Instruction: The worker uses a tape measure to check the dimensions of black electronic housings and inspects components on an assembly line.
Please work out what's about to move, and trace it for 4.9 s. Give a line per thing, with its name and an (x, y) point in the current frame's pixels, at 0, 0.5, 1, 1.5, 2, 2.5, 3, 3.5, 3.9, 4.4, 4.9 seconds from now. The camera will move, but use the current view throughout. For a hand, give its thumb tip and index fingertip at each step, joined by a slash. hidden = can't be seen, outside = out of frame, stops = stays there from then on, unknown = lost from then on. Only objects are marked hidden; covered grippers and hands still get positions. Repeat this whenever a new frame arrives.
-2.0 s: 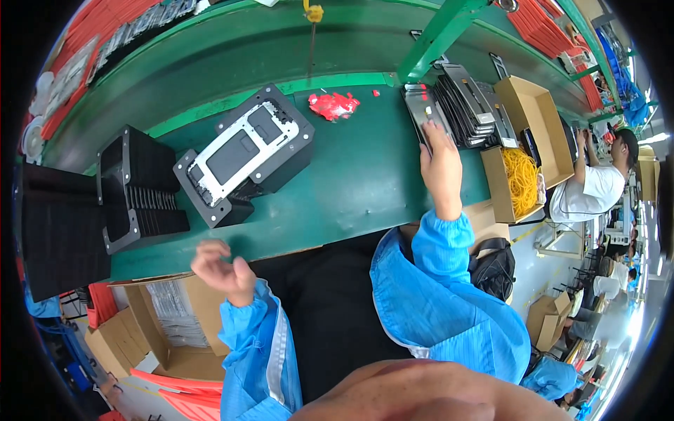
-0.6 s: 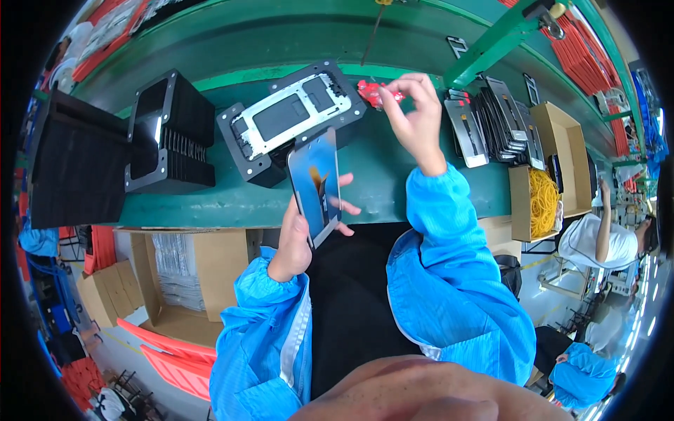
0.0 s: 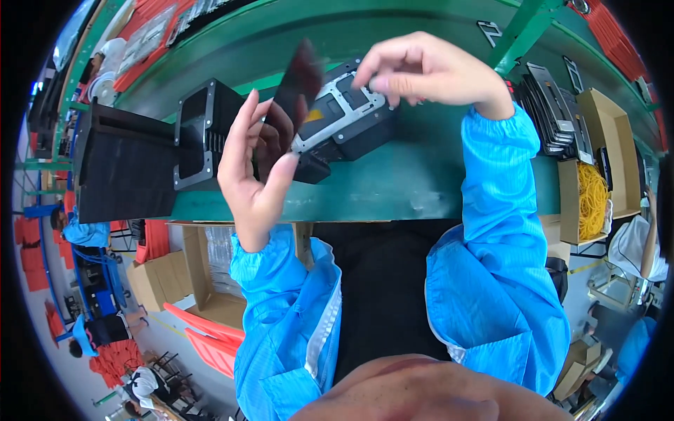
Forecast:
phone screen panel: (290, 111) (328, 92) (328, 107) (331, 107) (329, 112) (319, 101) (326, 117) (326, 111) (245, 117) (190, 129) (188, 126)
silver phone mid-frame: hidden hidden hidden hidden (463, 33) (463, 33) (463, 33) (463, 33) (463, 33) (463, 33) (405, 36)
black plastic jig tray: (337, 116) (337, 116) (337, 116) (337, 116) (337, 116) (320, 103) (329, 118) (328, 113) (247, 120) (190, 134) (188, 131)
thin pick tool on yellow cord: (397, 28) (397, 28) (397, 28) (397, 28) (397, 28) (333, 149) (346, 183) (339, 181) (377, 110) (382, 14) (382, 14)
left hand: (289, 155)/(262, 102) (331, 119)/(296, 68) (322, 133)/(297, 75) (328, 136)/(295, 79) (289, 152)/(282, 116) (303, 159)/(294, 117) (315, 174)/(297, 119) (313, 168)/(296, 116) (273, 151)/(235, 115) (210, 156)/(182, 150) (206, 158)/(175, 153)
right hand: (379, 99)/(357, 97) (371, 52)/(370, 47) (364, 84)/(385, 88) (364, 86)/(386, 89) (380, 80)/(395, 79) (339, 166)/(335, 160) (361, 209)/(360, 192) (345, 199)/(349, 180) (364, 134)/(377, 120) (377, 54)/(367, 45) (414, 33)/(422, 26)

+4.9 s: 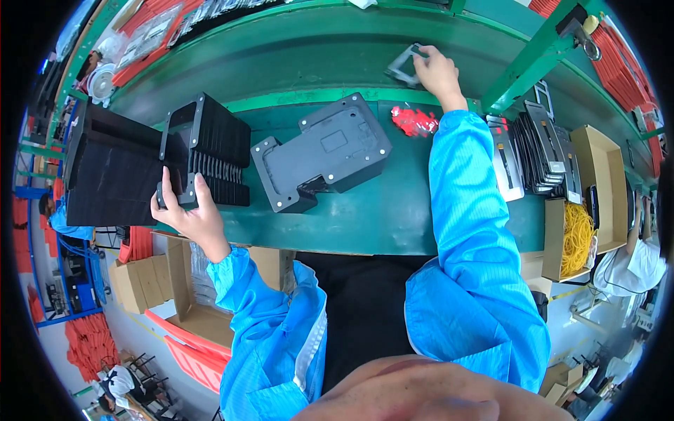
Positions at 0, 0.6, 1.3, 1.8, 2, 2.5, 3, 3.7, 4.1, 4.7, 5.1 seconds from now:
phone screen panel: (504, 160) (504, 160) (504, 160) (504, 160) (504, 160) (504, 160) (369, 241) (393, 242) (352, 224) (295, 155) (331, 133)
silver phone mid-frame: (406, 64) (393, 66) (319, 146) (326, 145) (320, 147) (330, 140) stops
left hand: (198, 176)/(167, 169) (201, 175)/(169, 168) (205, 175)/(169, 168) (320, 186)/(282, 171) (325, 188)/(285, 174) (304, 231)/(291, 213) (407, 280)/(387, 207) (401, 275)/(388, 205) (332, 234)/(371, 204) (284, 209)/(265, 139) (318, 162)/(290, 102)
right hand: (416, 62)/(425, 55) (410, 64)/(422, 65) (336, 143)/(348, 134) (333, 150)/(338, 139) (329, 158)/(333, 144) (476, 157)/(485, 137) (422, 257)/(411, 220) (434, 250)/(427, 238) (416, 119)/(426, 105) (391, 181)/(353, 159) (383, 101)/(383, 101)

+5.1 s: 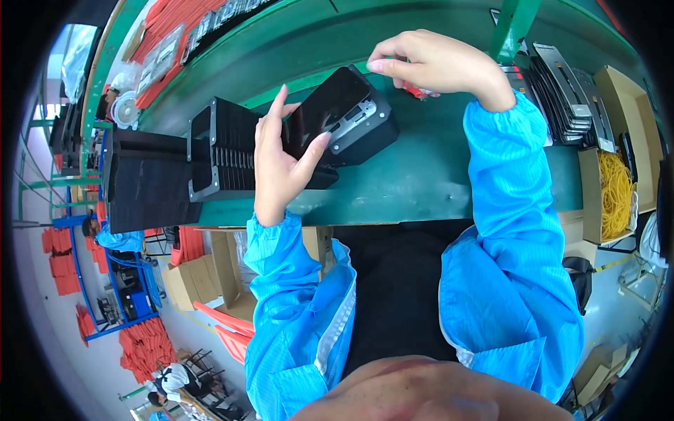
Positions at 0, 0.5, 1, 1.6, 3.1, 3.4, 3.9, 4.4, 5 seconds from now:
phone screen panel: (324, 108) (333, 114) (331, 118) (329, 125) (321, 128) (308, 123) (202, 151) (195, 152) (195, 152)
silver phone mid-frame: hidden (473, 26) (473, 26) (473, 26) (473, 26) (473, 26) (473, 26) (473, 26) (413, 27)
black plastic jig tray: (348, 124) (348, 124) (348, 124) (348, 124) (328, 128) (316, 123) (204, 153) (197, 154) (197, 154)
black plastic jig tray: hidden hidden hidden hidden hidden hidden (301, 139) (320, 129) (324, 129)
thin pick tool on yellow cord: (344, 35) (344, 35) (344, 35) hidden (342, 190) (337, 181) (372, 117) (336, 34) (320, 2)
left hand: (324, 138)/(286, 89) (335, 141)/(294, 85) (330, 146)/(289, 96) (300, 166)/(283, 131) (319, 178)/(296, 134) (314, 171)/(285, 130) (220, 173)/(187, 168) (315, 167)/(273, 125) (305, 189)/(263, 132)
right hand: (371, 68)/(377, 69) (359, 92)/(388, 96) (353, 100)/(389, 97) (355, 101)/(389, 102) (340, 210)/(353, 197) (338, 201)/(357, 183) (357, 144)/(378, 128) (406, 42)/(403, 30) (412, 34)/(416, 22)

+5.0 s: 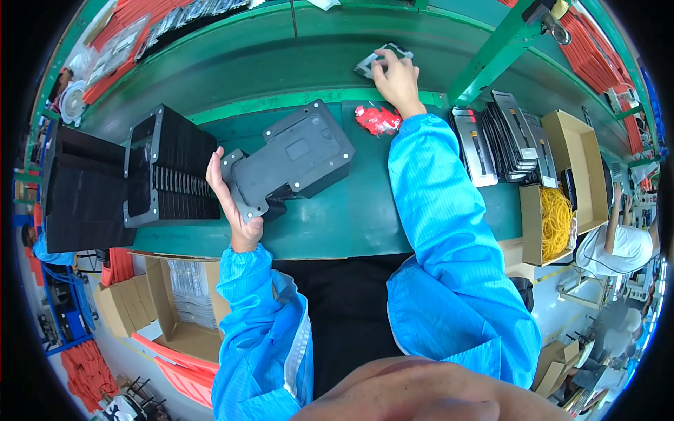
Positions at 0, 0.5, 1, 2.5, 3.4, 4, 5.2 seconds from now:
phone screen panel: (475, 147) (475, 147) (475, 147) (467, 134) (403, 174) (332, 204) (260, 175)
silver phone mid-frame: (381, 61) (373, 61) (291, 152) (315, 153) stops
black plastic jig tray: (288, 160) (280, 163) (273, 167) (290, 164) (308, 165) stops
left hand: (259, 223)/(214, 153) (268, 214)/(215, 152) (274, 211)/(216, 150) (263, 212)/(210, 153) (316, 267)/(249, 191) (337, 219)/(356, 192) (236, 216)/(258, 144)
right hand: (375, 66)/(381, 55) (390, 61)/(396, 62) (312, 145)/(319, 137) (455, 125)/(466, 125) (400, 150)/(387, 135) (346, 154)/(336, 137) (339, 215)/(313, 207)

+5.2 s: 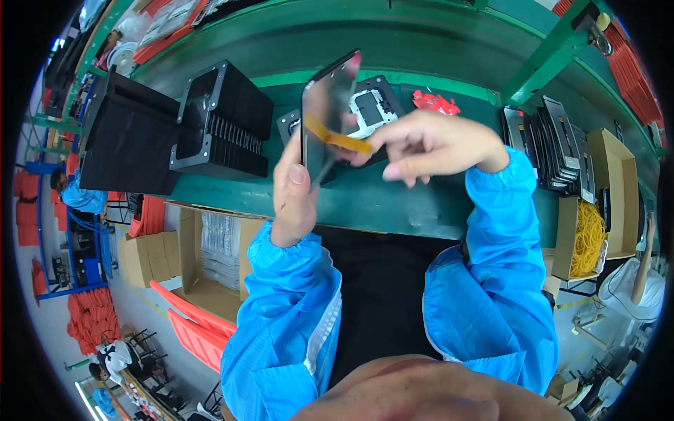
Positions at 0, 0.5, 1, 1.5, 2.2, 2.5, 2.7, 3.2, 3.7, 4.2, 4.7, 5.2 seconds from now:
phone screen panel: (326, 118) (340, 110) (354, 105) (349, 117) (346, 124) (346, 127) (343, 126) (343, 126) (343, 125) stops
black plastic jig tray: (361, 116) (361, 116) (361, 116) (361, 116) (361, 116) (353, 126) (349, 126) (344, 127) (343, 126) stops
thin pick tool on yellow cord: (391, 30) (391, 30) (391, 30) (391, 30) (391, 30) (391, 30) (391, 30) (391, 30) (341, 181) (350, 185) (346, 178) (350, 173)
left hand: (292, 160)/(320, 102) (337, 135)/(314, 89) (357, 131)/(333, 78) (347, 146)/(325, 89) (308, 146)/(286, 105) (307, 152)/(302, 117) (296, 145)/(295, 114) (296, 145)/(299, 114) unknown
right hand: (389, 181)/(364, 171) (400, 92)/(394, 92) (385, 90)/(391, 91) (377, 108)/(391, 110) (378, 107)/(403, 121) (379, 107)/(403, 122) (379, 107)/(402, 122) (415, 27)/(406, 19) (332, 204)/(357, 198) (337, 206)/(358, 204) (337, 202)/(356, 200) (334, 184)/(352, 192)

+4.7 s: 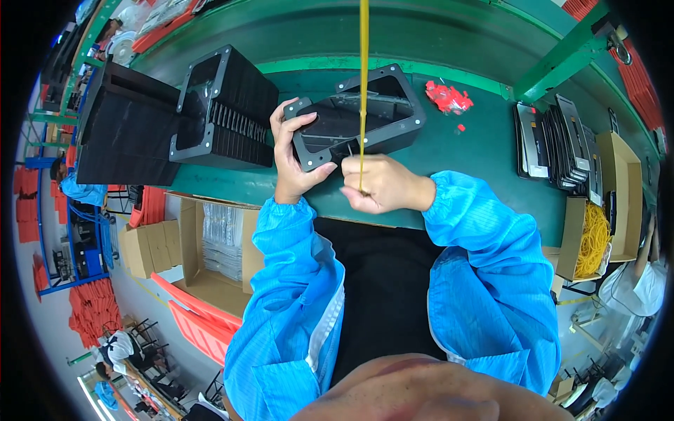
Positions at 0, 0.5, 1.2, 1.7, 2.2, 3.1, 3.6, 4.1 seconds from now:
phone screen panel: (353, 114) (353, 111) (188, 92) (194, 97) stops
black plastic jig tray: (353, 117) (354, 114) (189, 98) (195, 102) stops
thin pick tool on yellow cord: (356, 171) (360, 166) (345, 156) (348, 158) (347, 157) (347, 156) (347, 156) hidden
left hand: (340, 166)/(314, 116) (333, 158)/(310, 111) (205, 122)/(170, 123) (212, 120)/(182, 122) stops
right hand: (345, 195)/(365, 194) (343, 177)/(361, 185) (339, 189)/(358, 189) stops

